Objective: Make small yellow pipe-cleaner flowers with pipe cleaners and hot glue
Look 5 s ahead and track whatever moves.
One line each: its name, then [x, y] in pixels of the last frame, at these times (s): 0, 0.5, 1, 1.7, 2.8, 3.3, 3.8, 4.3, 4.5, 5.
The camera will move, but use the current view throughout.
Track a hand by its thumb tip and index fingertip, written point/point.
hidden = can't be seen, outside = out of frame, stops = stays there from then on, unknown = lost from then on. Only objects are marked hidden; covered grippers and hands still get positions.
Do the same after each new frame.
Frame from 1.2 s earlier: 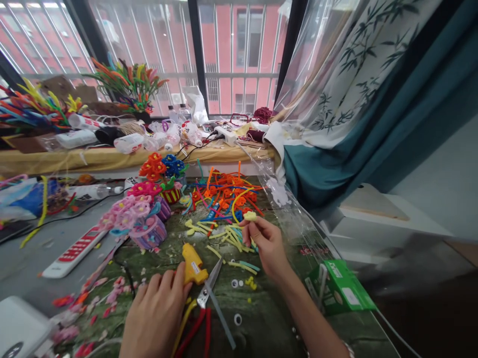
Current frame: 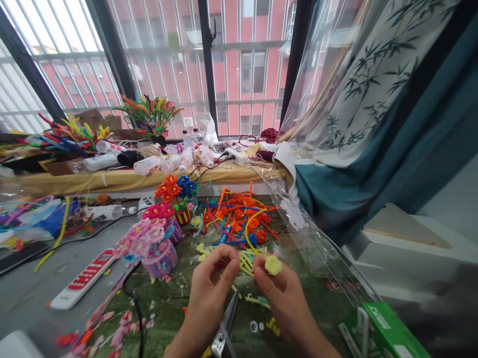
yellow pipe-cleaner flower: [273, 266] [283, 288] [286, 286] [282, 297] [274, 290] [246, 280] stops
left hand: [241, 260]/[237, 271] [245, 271]/[243, 282] [243, 279]/[243, 284] [240, 277]/[242, 282] [237, 276]/[238, 285] [231, 275]/[232, 282] [238, 279]/[241, 287] [236, 279]/[240, 287] [237, 279]/[241, 286] [234, 277]/[240, 283]
right hand: [256, 268]/[252, 275] [246, 280]/[246, 287] [247, 279]/[246, 286] [246, 280]/[248, 288] [244, 280]/[248, 285] [245, 287]/[246, 299] [246, 276]/[253, 303] stops

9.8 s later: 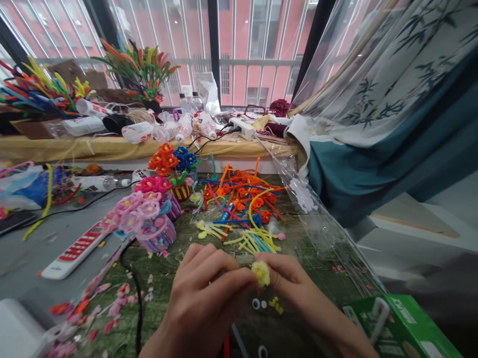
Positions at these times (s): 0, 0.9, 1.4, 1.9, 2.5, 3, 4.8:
yellow pipe-cleaner flower: [260, 272] [250, 259] [254, 247] [243, 188] [235, 190] [241, 204] [219, 184]
left hand: [246, 275]/[256, 284] [255, 267]/[255, 256] [253, 256]/[253, 247] [245, 195]/[242, 195] [240, 195]/[235, 187] [252, 221]/[249, 194] unknown
right hand: [260, 268]/[260, 295] [248, 270]/[237, 268] [254, 252]/[242, 258] [244, 196]/[232, 206] [241, 188]/[220, 194] [245, 195]/[220, 189] [222, 191]/[209, 198]

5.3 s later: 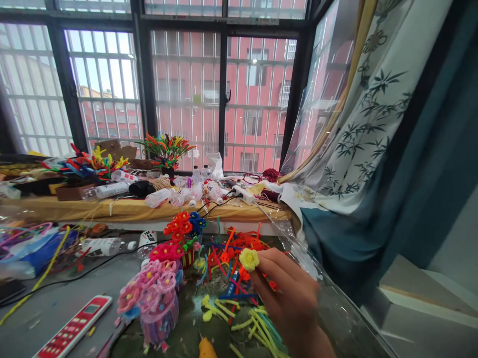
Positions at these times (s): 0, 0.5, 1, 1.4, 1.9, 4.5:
yellow pipe-cleaner flower: [249, 260] [258, 283] [265, 298] [262, 297] [263, 283] [261, 277]
right hand: [254, 265]/[245, 271] [259, 288]/[243, 292] [263, 294]/[241, 292] [266, 299]/[237, 292] [263, 282]/[246, 283] [304, 281]/[285, 281]

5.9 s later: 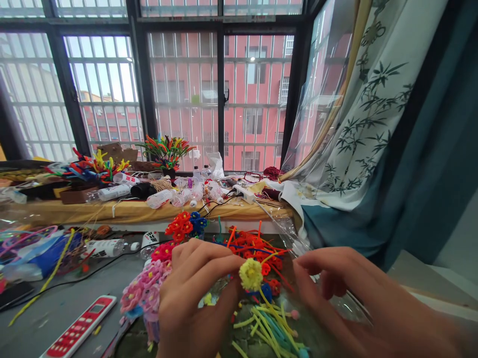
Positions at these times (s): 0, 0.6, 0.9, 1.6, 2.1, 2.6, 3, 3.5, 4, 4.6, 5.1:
yellow pipe-cleaner flower: [251, 274] [260, 279] [259, 278] [259, 272] [259, 271] [255, 272] [250, 267] [258, 277] [259, 276] [260, 277] [249, 275]
left hand: [234, 270]/[244, 274] [239, 273]/[249, 272] [239, 272]/[250, 270] [239, 271]/[249, 266] [242, 270]/[249, 265] [238, 268]/[245, 269] [235, 265]/[243, 268] [238, 270]/[250, 267] [238, 270]/[249, 266] [237, 269]/[251, 267] [235, 269]/[244, 267]
right hand: [316, 265]/[300, 275] [292, 287]/[273, 284] [282, 276]/[270, 282] [274, 275]/[261, 279] [276, 271]/[265, 282] [295, 268]/[287, 274] [293, 263]/[291, 276] [268, 284]/[272, 292] [265, 280]/[268, 293] [267, 280]/[274, 299] [275, 281]/[272, 291]

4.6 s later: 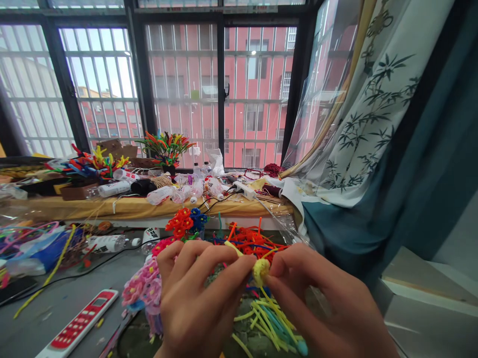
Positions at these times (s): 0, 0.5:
yellow pipe-cleaner flower: [261, 271] [250, 270]

